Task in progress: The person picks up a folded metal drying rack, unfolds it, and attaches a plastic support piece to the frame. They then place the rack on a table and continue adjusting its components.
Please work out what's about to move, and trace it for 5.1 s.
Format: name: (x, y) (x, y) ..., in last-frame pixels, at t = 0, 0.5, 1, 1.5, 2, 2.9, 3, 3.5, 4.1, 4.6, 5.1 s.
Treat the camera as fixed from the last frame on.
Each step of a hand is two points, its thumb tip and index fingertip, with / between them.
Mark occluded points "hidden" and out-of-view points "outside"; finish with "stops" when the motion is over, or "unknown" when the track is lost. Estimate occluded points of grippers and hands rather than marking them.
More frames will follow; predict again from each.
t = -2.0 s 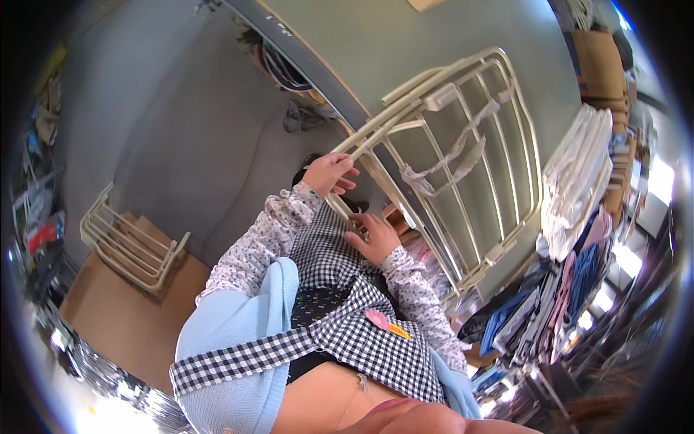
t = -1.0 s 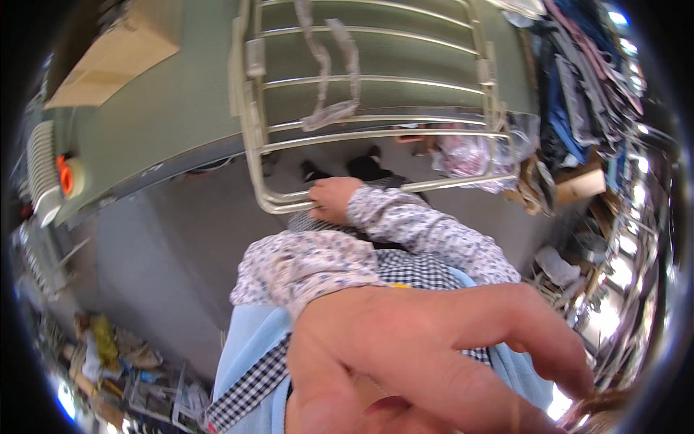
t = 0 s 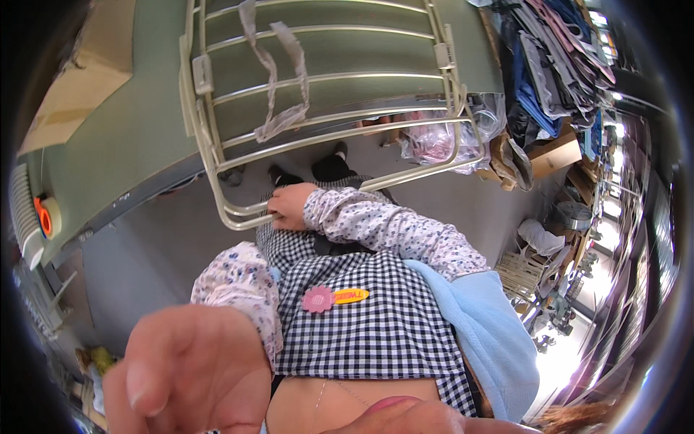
cream folding metal rack: (325, 85) (378, 76) (361, 72) (389, 74) (363, 71) (489, 85) (495, 92) (535, 100) (532, 108) (541, 109) (550, 127)
right hand: (277, 226)/(278, 213) (383, 171)/(370, 155) (586, 250)/(598, 245) (455, 123)/(461, 116) (429, 132)/(422, 128) (526, 139)/(521, 116) (535, 138)/(529, 113) (558, 158)/(556, 134) (571, 167)/(566, 140) (532, 142)/(544, 124) (530, 148)/(522, 118)

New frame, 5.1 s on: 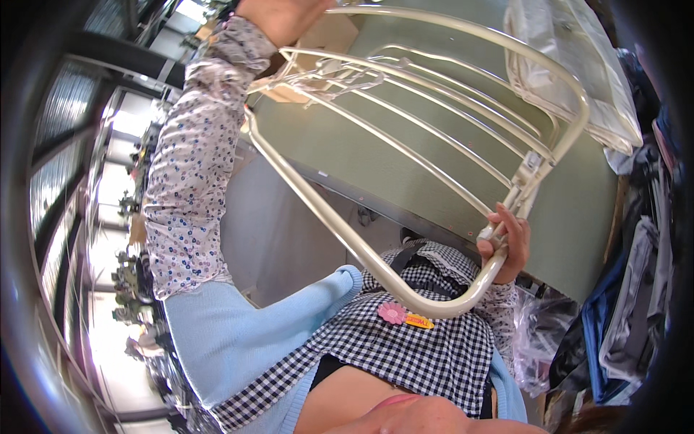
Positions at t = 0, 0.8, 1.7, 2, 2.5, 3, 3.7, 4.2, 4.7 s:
cream folding metal rack: (418, 136) (449, 133) (434, 132) (435, 135) (427, 135) (421, 140) hidden hidden (483, 173)
left hand: (330, 6)/outside (241, 80)/(241, 77) (291, 42)/(297, 36) (283, 48)/(290, 42) (269, 61)/(275, 54) (271, 71)/(274, 62) (208, 264)/(224, 246) (210, 228)/(204, 231) (190, 237)/(200, 235)
right hand: (477, 239)/(503, 205) (599, 294)/(611, 273) (627, 338)/(642, 327) (630, 345)/(642, 330) (630, 350)/(643, 335) (629, 348)/(644, 336) unknown

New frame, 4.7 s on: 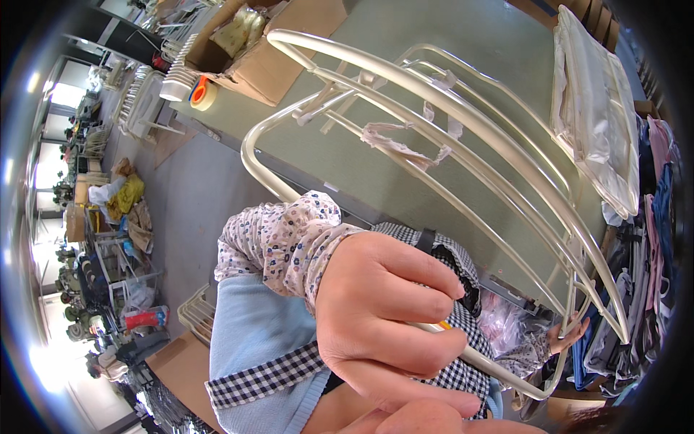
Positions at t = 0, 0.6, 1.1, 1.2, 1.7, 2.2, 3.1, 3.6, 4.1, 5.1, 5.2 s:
left hand: (416, 385)/(467, 383) (432, 372)/(475, 382) (438, 370)/(476, 378) (439, 350)/(476, 350) (299, 83)/(304, 75) (304, 98)/(306, 100) (289, 93)/(286, 100) stops

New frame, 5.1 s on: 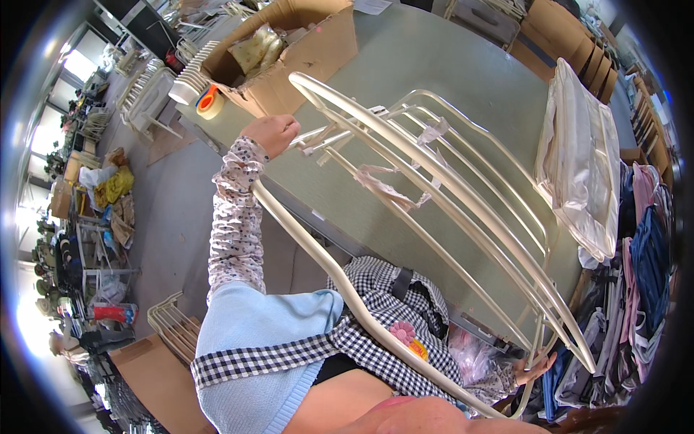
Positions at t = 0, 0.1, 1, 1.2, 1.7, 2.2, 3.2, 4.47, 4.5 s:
cream folding metal rack: (434, 217) (433, 217) (438, 208) (464, 233) (499, 270) (534, 308) (455, 189) (424, 185) (428, 185)
left hand: (295, 124)/(291, 128) (295, 125)/(290, 128) (293, 125)/(288, 128) (280, 120)/(282, 119) (450, 162)/(488, 136) (522, 251)/(541, 227) (437, 289)/(458, 246) (270, 49)/(275, 39) (273, 54)/(279, 42)
right hand: (538, 361)/(555, 357) (539, 361)/(556, 357) (539, 366)/(551, 355) (529, 364)/(541, 357) (531, 344)/(538, 337) (518, 338)/(529, 334) (510, 315)/(536, 304) (503, 315)/(530, 301) (503, 316)/(530, 302)

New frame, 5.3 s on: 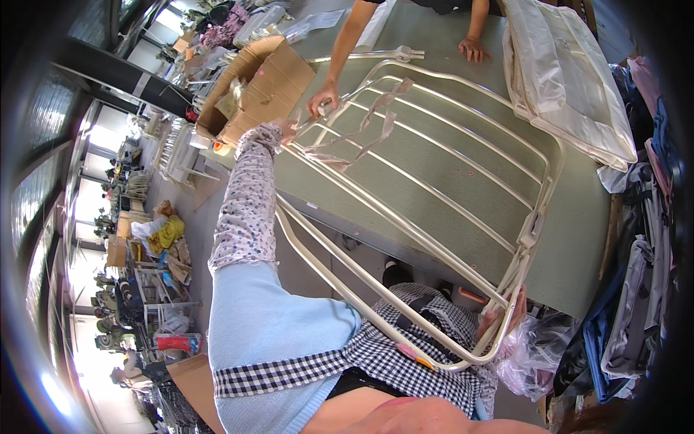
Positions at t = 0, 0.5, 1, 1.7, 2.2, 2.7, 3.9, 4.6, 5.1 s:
cream folding metal rack: (418, 190) (420, 208) (420, 210) (407, 187) (388, 186) (390, 186) (400, 197) (403, 219) (406, 219)
left hand: (291, 133)/(295, 123) (239, 178)/(238, 171) (352, 260)/(358, 228) (358, 245)/(362, 222) (368, 253)/(375, 230) (368, 255)/(377, 231) (425, 290)/(433, 286) (445, 288)/(444, 284) (466, 273)/(477, 264)
right hand: (489, 312)/(520, 291) (449, 302)/(495, 280) (451, 297)/(492, 270) (483, 276)/(494, 257) (476, 275)/(492, 249) (476, 276)/(495, 248) (480, 279)/(469, 274) (481, 282)/(465, 283) (482, 282)/(467, 282)

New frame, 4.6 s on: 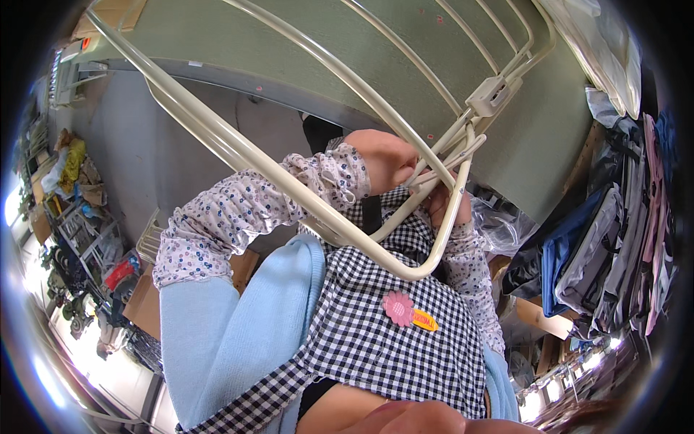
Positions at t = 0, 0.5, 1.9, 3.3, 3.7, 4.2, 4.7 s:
cream folding metal rack: (347, 71) (352, 70) (338, 39) (346, 25) (356, 74) (338, 32) (330, 43)
left hand: (410, 173)/(407, 165) (441, 158)/(456, 148) (407, 162)/(405, 159) (409, 195)/(411, 174) (394, 226)/(406, 200) (393, 230)/(398, 206) (360, 233)/(349, 225)
right hand: (451, 167)/(427, 161) (452, 165)/(430, 159) (457, 157)/(434, 152) (451, 153)/(431, 150) (446, 159)/(428, 157) (437, 163)/(422, 161) (415, 168)/(407, 158)

